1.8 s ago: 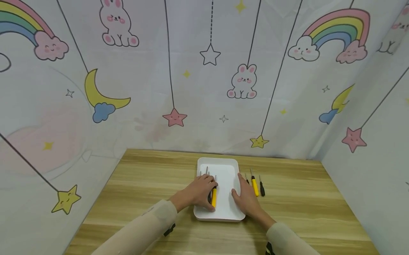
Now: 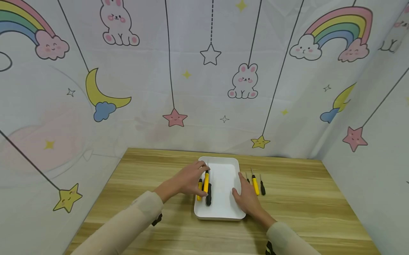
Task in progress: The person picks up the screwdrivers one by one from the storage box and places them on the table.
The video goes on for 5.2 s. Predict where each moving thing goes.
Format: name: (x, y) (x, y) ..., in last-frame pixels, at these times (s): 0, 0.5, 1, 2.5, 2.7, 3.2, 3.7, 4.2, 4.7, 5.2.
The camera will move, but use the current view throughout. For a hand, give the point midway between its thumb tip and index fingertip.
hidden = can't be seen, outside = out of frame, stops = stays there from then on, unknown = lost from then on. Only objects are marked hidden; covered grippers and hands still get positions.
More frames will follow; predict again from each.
yellow-handled screwdriver: (206, 181) (200, 179) (192, 180) (191, 194) stops
left hand: (206, 181) (199, 178) (193, 178) (189, 192) stops

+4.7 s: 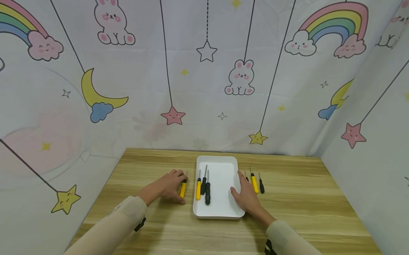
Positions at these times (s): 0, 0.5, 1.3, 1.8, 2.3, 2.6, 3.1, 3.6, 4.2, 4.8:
left hand: (185, 189) (185, 189) (189, 177) (195, 179) (198, 180) (200, 182) (203, 185) (206, 189) (207, 192) (207, 192)

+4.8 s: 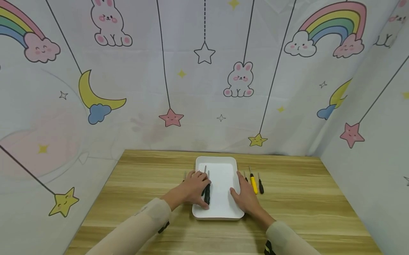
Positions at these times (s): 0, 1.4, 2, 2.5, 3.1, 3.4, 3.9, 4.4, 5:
long black-handled screwdriver: (208, 191) (209, 191) (210, 191) (210, 188) (208, 184) (205, 183) (202, 181) (198, 180) (195, 178)
left hand: (207, 194) (208, 194) (209, 194) (209, 191) (207, 187) (205, 186) (201, 184) (199, 182) (195, 180)

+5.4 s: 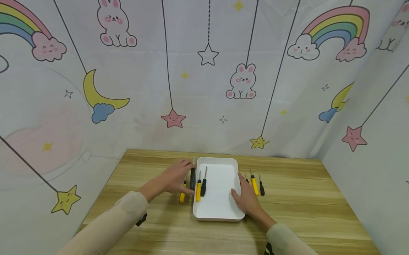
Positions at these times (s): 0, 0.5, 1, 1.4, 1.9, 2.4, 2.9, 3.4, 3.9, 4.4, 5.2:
long black-handled screwdriver: (192, 176) (186, 174) (180, 175) (177, 176) (176, 179) (176, 182) (176, 185) stops
left hand: (192, 179) (186, 176) (181, 177) (178, 178) (175, 180) (176, 184) (177, 188) stops

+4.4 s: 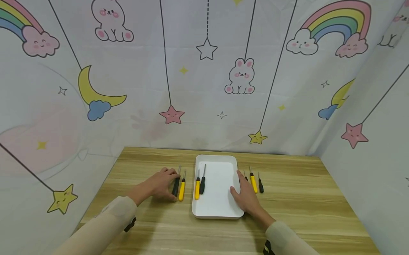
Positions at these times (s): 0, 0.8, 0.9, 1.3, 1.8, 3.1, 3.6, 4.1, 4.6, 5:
left hand: (176, 186) (176, 186) (176, 186) (175, 185) (175, 176) (190, 170) (197, 175) (201, 179) (202, 183) (202, 185)

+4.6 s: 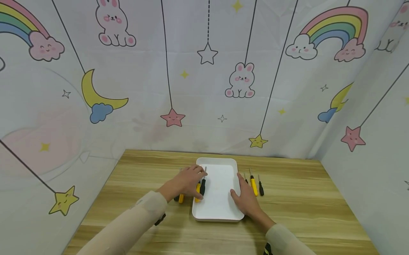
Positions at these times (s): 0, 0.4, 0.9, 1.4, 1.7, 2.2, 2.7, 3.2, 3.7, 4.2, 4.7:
short black-handled screwdriver: (203, 185) (203, 185) (203, 185) (203, 184) (205, 183) (206, 179) (200, 175) (192, 174) (189, 172) (185, 173) (180, 174)
left hand: (202, 185) (202, 187) (202, 188) (203, 187) (204, 186) (205, 183) (199, 179) (192, 176) (189, 175) (185, 176) (180, 176)

